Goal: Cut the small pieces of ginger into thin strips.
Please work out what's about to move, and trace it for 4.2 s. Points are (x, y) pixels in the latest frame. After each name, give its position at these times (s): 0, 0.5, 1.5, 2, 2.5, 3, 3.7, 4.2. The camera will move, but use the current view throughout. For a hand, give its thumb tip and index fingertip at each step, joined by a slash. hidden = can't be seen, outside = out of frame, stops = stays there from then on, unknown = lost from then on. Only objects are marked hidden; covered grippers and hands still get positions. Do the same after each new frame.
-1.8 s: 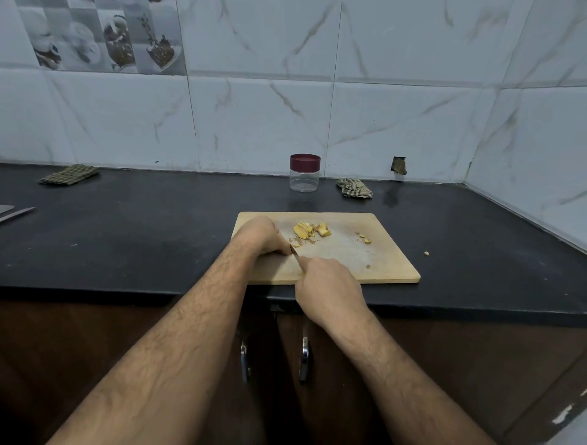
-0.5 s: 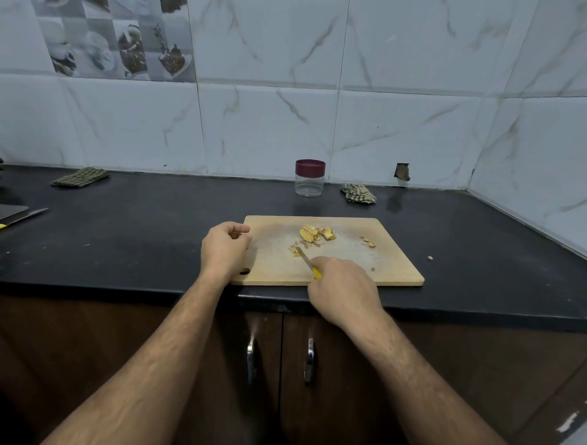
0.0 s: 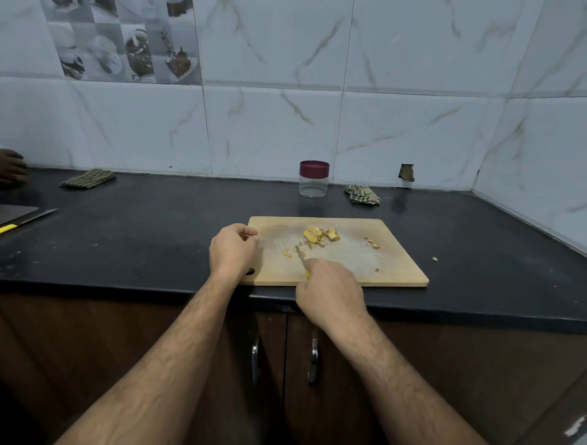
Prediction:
small knife with yellow handle: (305, 264) (298, 266) (346, 241) (346, 241) (347, 241) (339, 261) (322, 258) (319, 260)
yellow ginger slice: hidden hidden hidden hidden (311, 237) (305, 253) stops
left hand: (251, 235)/(254, 232) (252, 235)/(255, 232) (321, 240)/(313, 228) (312, 244)/(309, 228) (295, 232)/(303, 236) (291, 244)/(299, 249) (304, 253)/(304, 252) (307, 255)/(305, 250)
right hand: (309, 277)/(303, 263) (309, 278)/(298, 261) (353, 251)/(346, 240) (353, 252)/(347, 233) (356, 253)/(347, 235) (347, 269)/(340, 257) (332, 269)/(319, 252) (329, 268)/(314, 249)

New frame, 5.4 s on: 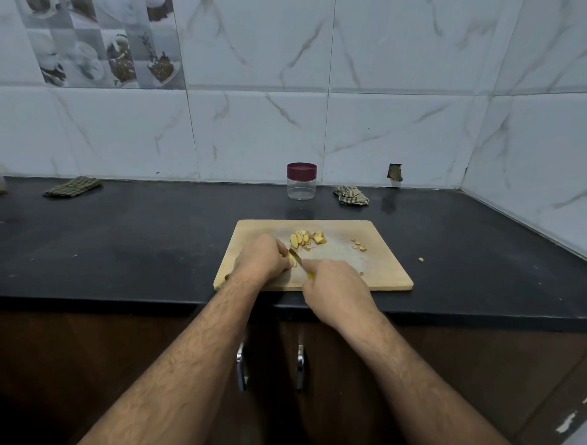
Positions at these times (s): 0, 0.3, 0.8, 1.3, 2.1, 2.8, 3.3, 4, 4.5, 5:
small knife with yellow handle: (304, 266) (300, 265) (311, 276) (301, 265) (312, 271) (298, 264) (310, 277) (298, 265) (310, 279) (300, 267)
right hand: (315, 278)/(300, 258) (311, 276)/(295, 259) (329, 292)/(309, 273) (311, 277)/(295, 257) (326, 284)/(309, 263) (308, 272)/(291, 253) (325, 292)/(308, 275) (308, 273)/(291, 253) (325, 294)/(307, 276) (312, 277)/(295, 260)

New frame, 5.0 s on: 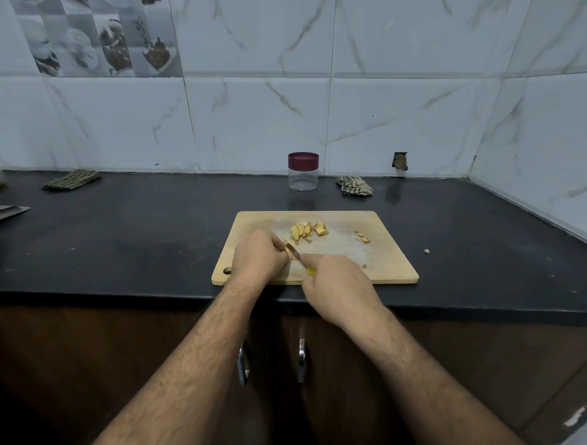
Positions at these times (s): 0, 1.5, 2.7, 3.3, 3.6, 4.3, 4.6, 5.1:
small knife with yellow handle: (301, 260) (306, 271) (313, 257) (261, 260) (298, 265) (296, 250) (317, 256) (329, 260)
yellow ginger slice: (290, 252) (291, 250) (289, 250) (289, 250) (294, 250) (301, 243) (320, 251) (333, 248)
left hand: (286, 251)/(285, 247) (280, 249)/(280, 252) (252, 230)/(257, 234) (230, 232)/(241, 226) (235, 229)/(244, 228) (241, 231)/(246, 235) stops
right hand: (312, 271)/(295, 253) (321, 286)/(303, 269) (324, 272)/(310, 244) (266, 280)/(262, 269) (308, 284)/(297, 266) (307, 275)/(296, 259) (327, 277)/(317, 255) (338, 276)/(328, 250)

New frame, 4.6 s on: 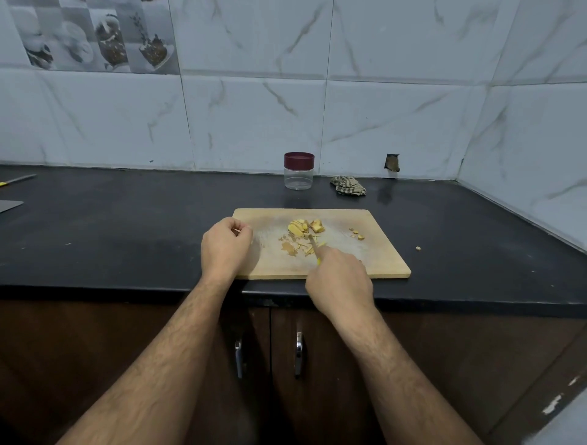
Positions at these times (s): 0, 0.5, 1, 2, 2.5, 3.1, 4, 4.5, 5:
small knife with yellow handle: (316, 251) (327, 255) (325, 251) (320, 246) (325, 244) (320, 245) (303, 252) (296, 251) (299, 259)
yellow ginger slice: (318, 246) (331, 244) hidden hidden hidden hidden (332, 244) stops
yellow ginger slice: hidden hidden hidden (294, 233) (294, 233) (298, 228) (293, 249) stops
left hand: (241, 226)/(246, 231) (243, 225)/(246, 232) (243, 226)/(247, 233) (244, 227)/(248, 234) (261, 228)/(262, 232) (294, 223)/(295, 232) (286, 245)/(291, 245) (291, 250)/(292, 246) (294, 247)/(291, 242)
right hand: (326, 270)/(315, 251) (336, 270)/(326, 246) (331, 262)/(324, 239) (328, 259)/(319, 239) (333, 255)/(324, 234) (329, 258)/(319, 237) (315, 268)/(303, 247) (307, 269)/(297, 256) (307, 284)/(299, 273)

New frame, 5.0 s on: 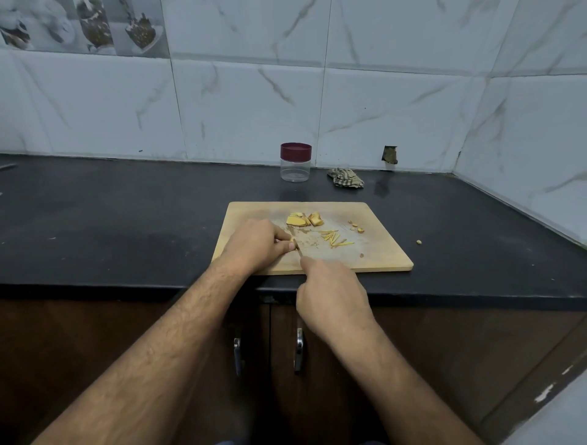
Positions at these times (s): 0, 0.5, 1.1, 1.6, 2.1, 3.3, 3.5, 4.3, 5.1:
left hand: (294, 242)/(290, 236) (289, 241)/(288, 248) (289, 240)/(290, 245) (285, 240)/(289, 244) (286, 241)/(289, 243) (288, 241)/(287, 236) stops
right hand: (309, 280)/(300, 269) (307, 266)/(297, 247) (311, 282)/(301, 271) (306, 266)/(297, 247) (309, 281)/(298, 267) (314, 282)/(302, 271) (311, 273)/(299, 253) (302, 273)/(292, 261) (307, 264)/(297, 241)

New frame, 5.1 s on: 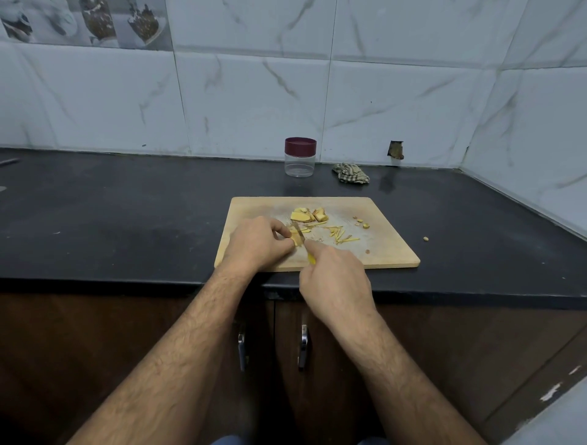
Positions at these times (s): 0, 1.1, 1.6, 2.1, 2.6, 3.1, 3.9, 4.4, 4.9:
small knife with yellow handle: (305, 244) (302, 251) (306, 259) (301, 248) (298, 245) (306, 252) (296, 245) (306, 256) (330, 258)
left hand: (290, 239)/(291, 235) (290, 240)/(290, 239) (293, 238)/(292, 238) (283, 238)/(286, 243) (288, 239)/(279, 237) (290, 240)/(282, 237) (289, 239)/(280, 238) (289, 240)/(280, 238) (270, 224)/(274, 235)
right hand: (313, 261)/(302, 237) (308, 259)/(300, 238) (315, 281)/(305, 269) (309, 260)/(297, 240) (308, 267)/(296, 246) (315, 269)/(303, 247) (306, 269)/(295, 254) (317, 278)/(306, 262) (343, 272)/(330, 249)

